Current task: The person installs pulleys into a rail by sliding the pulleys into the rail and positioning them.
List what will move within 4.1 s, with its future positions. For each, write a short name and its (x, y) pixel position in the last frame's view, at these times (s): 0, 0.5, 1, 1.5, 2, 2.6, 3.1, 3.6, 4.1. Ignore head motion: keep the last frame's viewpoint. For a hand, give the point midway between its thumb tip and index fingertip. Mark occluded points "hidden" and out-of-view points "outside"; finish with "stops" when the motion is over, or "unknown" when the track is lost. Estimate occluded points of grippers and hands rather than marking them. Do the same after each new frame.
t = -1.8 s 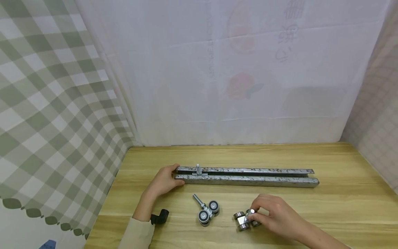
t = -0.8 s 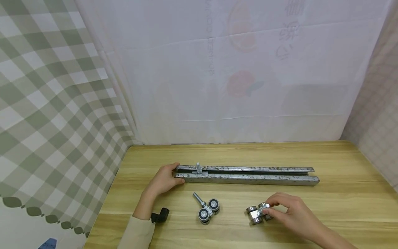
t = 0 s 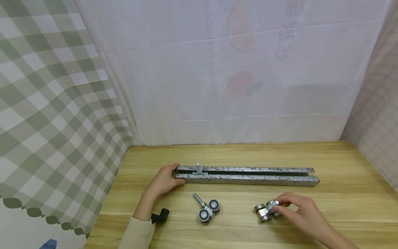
four-wheel metal pulley with bolt: (267, 211) (273, 208) (280, 205) (286, 203) (294, 201) (300, 199) (308, 197) (315, 196) (322, 194)
right hand: (278, 209) (285, 206) (294, 202) (302, 199) (309, 197) (317, 195) (324, 194) (331, 192) (341, 188)

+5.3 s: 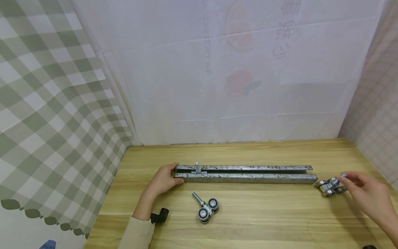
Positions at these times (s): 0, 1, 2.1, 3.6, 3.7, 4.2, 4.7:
four-wheel metal pulley with bolt: (331, 186) (329, 177) (324, 174) (315, 173) (314, 173) (308, 172) (303, 172)
right hand: (351, 177) (346, 169) (339, 165) (327, 166) (327, 166) (320, 166) (315, 166)

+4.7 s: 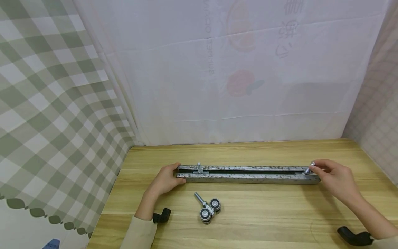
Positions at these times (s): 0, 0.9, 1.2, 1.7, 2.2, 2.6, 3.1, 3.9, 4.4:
four-wheel metal pulley with bolt: (306, 172) (296, 172) (292, 171) (287, 172) (282, 172) (280, 172) (273, 172) (266, 171) (262, 171)
right hand: (318, 166) (306, 167) (302, 166) (297, 167) (291, 167) (288, 167) (281, 168) (274, 167) (270, 168)

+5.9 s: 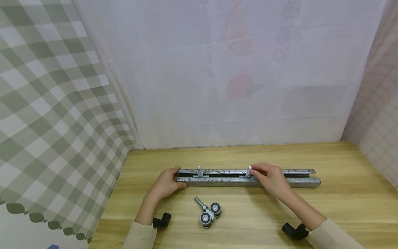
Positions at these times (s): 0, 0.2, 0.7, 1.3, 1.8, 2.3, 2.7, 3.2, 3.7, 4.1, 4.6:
right hand: (255, 171) (254, 171) (254, 171) (250, 171) (247, 167) (229, 175) (212, 188) (198, 200) (197, 206) (199, 204) (198, 202)

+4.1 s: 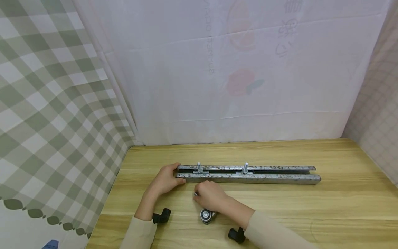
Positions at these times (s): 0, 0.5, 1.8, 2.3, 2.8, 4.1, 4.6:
four-wheel metal pulley with bolt: (208, 213) (211, 217) (216, 225) (217, 226) (220, 226) (232, 216) (243, 211)
right hand: (199, 200) (198, 199) (212, 213) (217, 218) (222, 222) (238, 213) (249, 208)

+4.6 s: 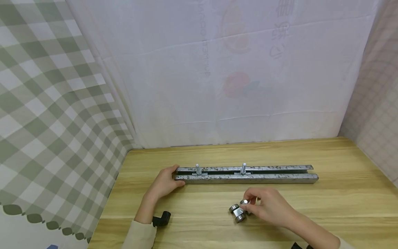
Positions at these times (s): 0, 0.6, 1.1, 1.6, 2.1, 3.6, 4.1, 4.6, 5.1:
four-wheel metal pulley with bolt: (240, 211) (246, 208) (254, 205) (262, 203) (267, 202) (287, 196) (296, 194) (302, 194) (308, 192)
right hand: (248, 209) (252, 205) (262, 202) (271, 200) (276, 198) (298, 193) (308, 190) (316, 189) (323, 187)

